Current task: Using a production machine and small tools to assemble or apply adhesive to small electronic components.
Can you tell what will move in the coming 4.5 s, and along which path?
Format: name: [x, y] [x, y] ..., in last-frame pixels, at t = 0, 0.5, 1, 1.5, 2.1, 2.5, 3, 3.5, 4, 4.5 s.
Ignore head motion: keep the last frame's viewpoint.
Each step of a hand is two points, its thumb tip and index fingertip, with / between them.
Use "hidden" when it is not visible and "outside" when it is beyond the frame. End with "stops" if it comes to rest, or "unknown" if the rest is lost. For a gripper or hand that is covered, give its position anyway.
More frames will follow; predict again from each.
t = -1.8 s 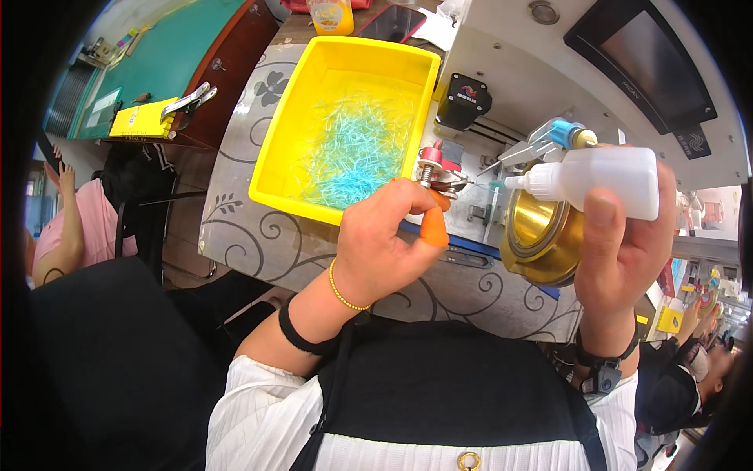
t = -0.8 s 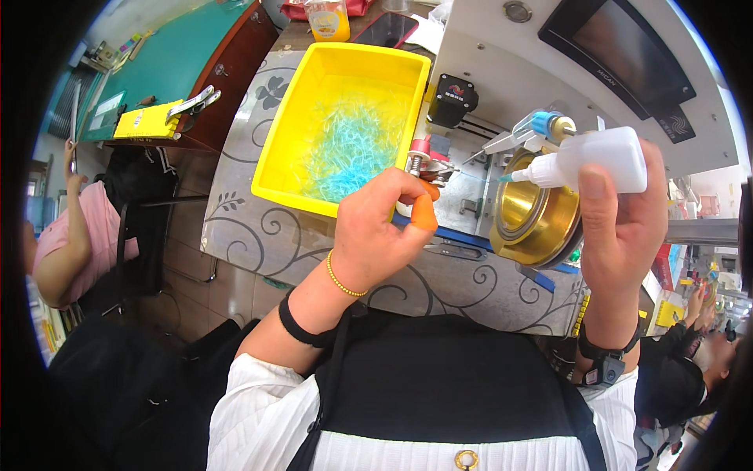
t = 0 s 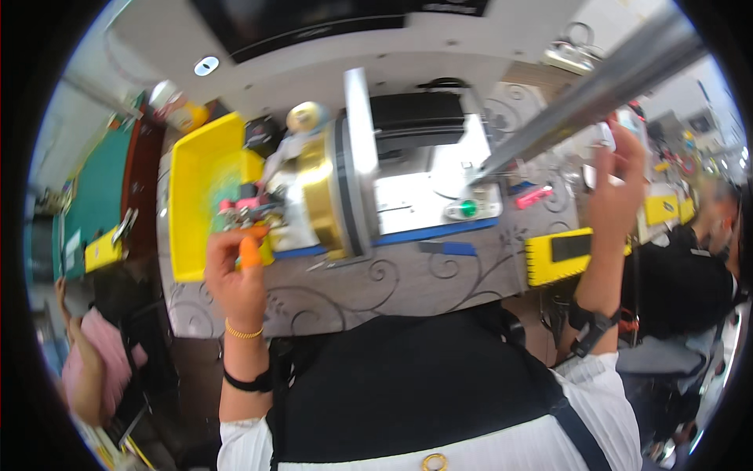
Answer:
small metal thread snips: [326, 264] [326, 264] [354, 301] [300, 243] [292, 203] [303, 205] [317, 281] [342, 276] stops
left hand: [249, 239]/[246, 237] [256, 244]/[254, 239] [279, 199]/[278, 185] [271, 177]/[272, 171] [262, 176]/[266, 168] [263, 176]/[266, 168] [191, 208]/[183, 198] [189, 215]/[168, 196] [247, 241]/[210, 199] [246, 239]/[212, 199]
right hand: [602, 142]/[612, 129] [366, 279]/[358, 261] [359, 310]/[375, 300] [308, 259]/[304, 233] [289, 227]/[311, 220] [300, 234]/[306, 216] [301, 274]/[303, 259] [300, 194]/[263, 159] [293, 201]/[286, 202] [292, 192]/[284, 174]

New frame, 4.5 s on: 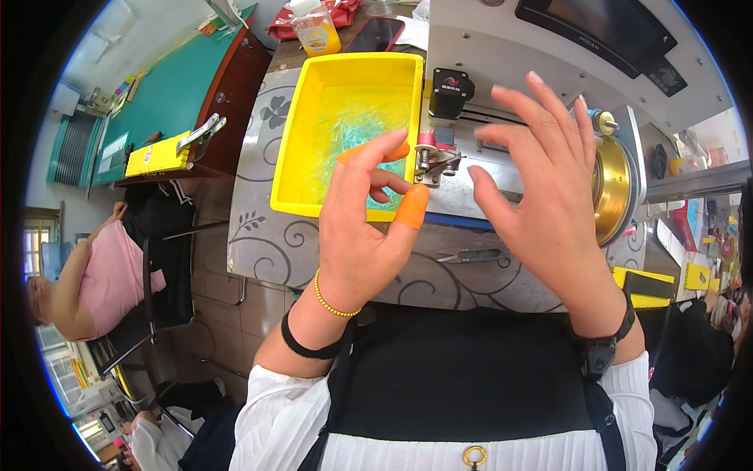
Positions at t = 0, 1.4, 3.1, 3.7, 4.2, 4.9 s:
left hand: [418, 195]/[401, 137] [448, 240]/[457, 211] [519, 309]/[537, 296] [612, 239]/[609, 182] [598, 239]/[586, 253] [578, 230]/[569, 248]
right hand: [496, 166]/[503, 147] [429, 156]/[433, 142] [578, 285]/[586, 279] [642, 215]/[637, 208] [685, 204]/[680, 197] [669, 191]/[658, 180]

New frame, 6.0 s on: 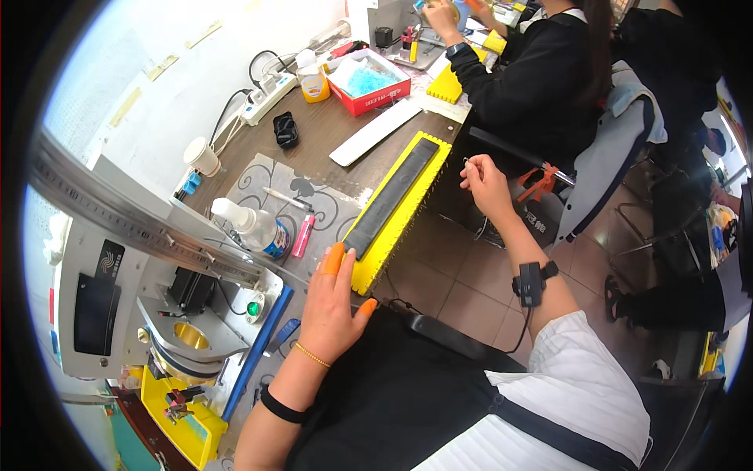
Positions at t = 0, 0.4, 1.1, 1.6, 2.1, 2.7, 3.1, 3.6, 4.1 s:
left hand: [370, 303]/[353, 251] [371, 300]/[362, 247] [375, 301]/[365, 246] [373, 300]/[363, 248] [372, 302]/[363, 252] [365, 293]/[355, 253] [226, 273]/[264, 240] [253, 291]/[274, 290] [281, 329]/[297, 334]
right hand: [469, 165]/[468, 166] [456, 158]/[457, 160] [486, 179]/[488, 175] [451, 170]/[453, 170] [459, 154]/[458, 160] [500, 344]/[497, 335] [214, 207]/[221, 204] [214, 207]/[221, 208] [254, 237]/[257, 239]

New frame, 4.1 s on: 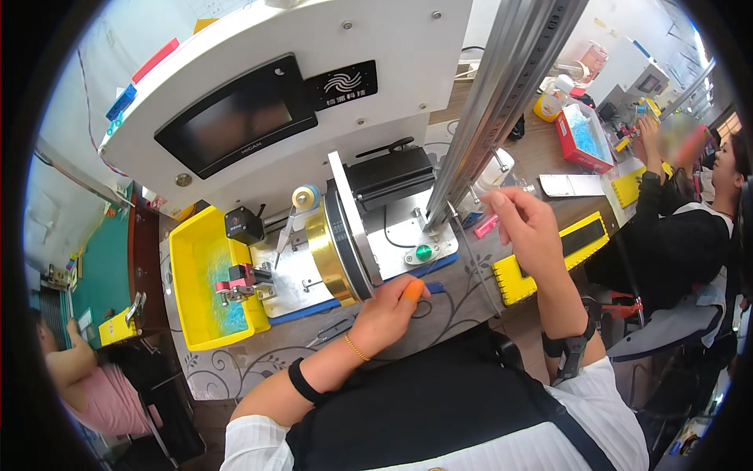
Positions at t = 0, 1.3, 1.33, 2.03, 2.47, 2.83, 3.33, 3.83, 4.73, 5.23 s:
left hand: [420, 284]/[422, 295] [346, 256]/[348, 246] [341, 261]/[338, 249] [271, 313]/[270, 304] [308, 328]/[308, 319] [325, 320]/[335, 303] [293, 258]/[308, 244] [299, 280]/[315, 260] [280, 255]/[285, 246] [261, 295]/[280, 276]
right hand: [491, 202]/[481, 201] [400, 222]/[387, 226] [411, 220]/[397, 230] [273, 286]/[272, 283] [264, 274]/[268, 269] [268, 263]/[270, 255] [277, 208]/[286, 183] [299, 253]/[290, 250] [281, 265]/[271, 252] [272, 292]/[267, 292]

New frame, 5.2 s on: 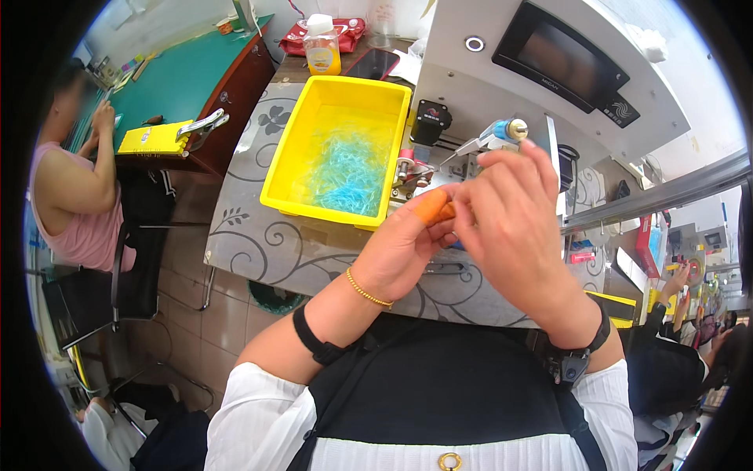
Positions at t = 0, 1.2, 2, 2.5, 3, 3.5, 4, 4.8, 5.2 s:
white squeeze bottle with needle tip: hidden [613, 216] [613, 216] [613, 216] [613, 216] [613, 216] [613, 216] [651, 240] [675, 258]
left hand: [436, 194]/[462, 189] [356, 170]/[348, 181] [360, 168]/[355, 179] [361, 169]/[356, 179] [363, 170]/[355, 181] [366, 172]/[362, 181] [369, 170]/[362, 186] [400, 193]/[402, 192] [410, 205]/[407, 202]
right hand: [470, 199]/[474, 195] [487, 290]/[492, 287] [487, 289]/[492, 287] [488, 288]/[494, 287] [487, 289]/[493, 287] [488, 289]/[495, 288] [496, 294]/[501, 290] [637, 231]/[636, 233] [696, 286]/[687, 245]

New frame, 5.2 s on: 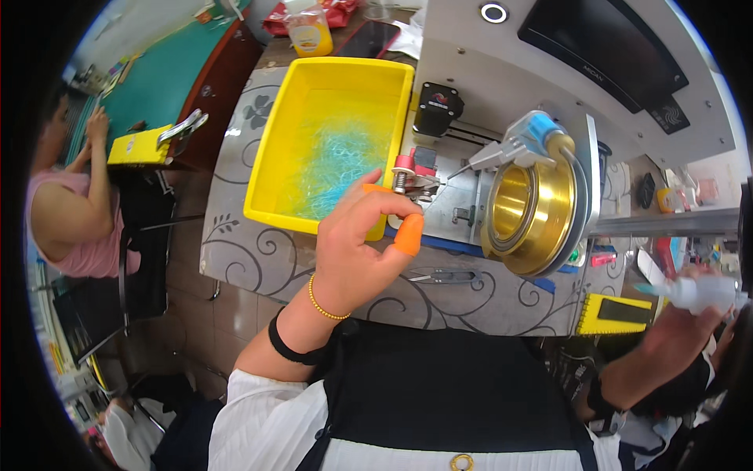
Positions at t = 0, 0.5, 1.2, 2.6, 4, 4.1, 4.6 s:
white squeeze bottle with needle tip: [700, 292] [555, 183] [576, 184] [679, 253] hidden hidden hidden
small metal thread snips: [445, 277] [445, 277] [445, 277] [445, 277] [468, 251] [468, 241] [461, 194]
left hand: [413, 216]/[409, 214] [419, 226]/[415, 219] [418, 224]/[415, 219] [361, 209]/[356, 208] [472, 173]/[469, 165] [472, 170]/[468, 163] [467, 156]/[466, 152]
right hand: [714, 324]/[712, 273] [557, 214]/[584, 156] [589, 208]/[599, 159] [672, 247]/[678, 245] [471, 277]/[492, 256] [472, 269]/[493, 245] [471, 220]/[482, 205]

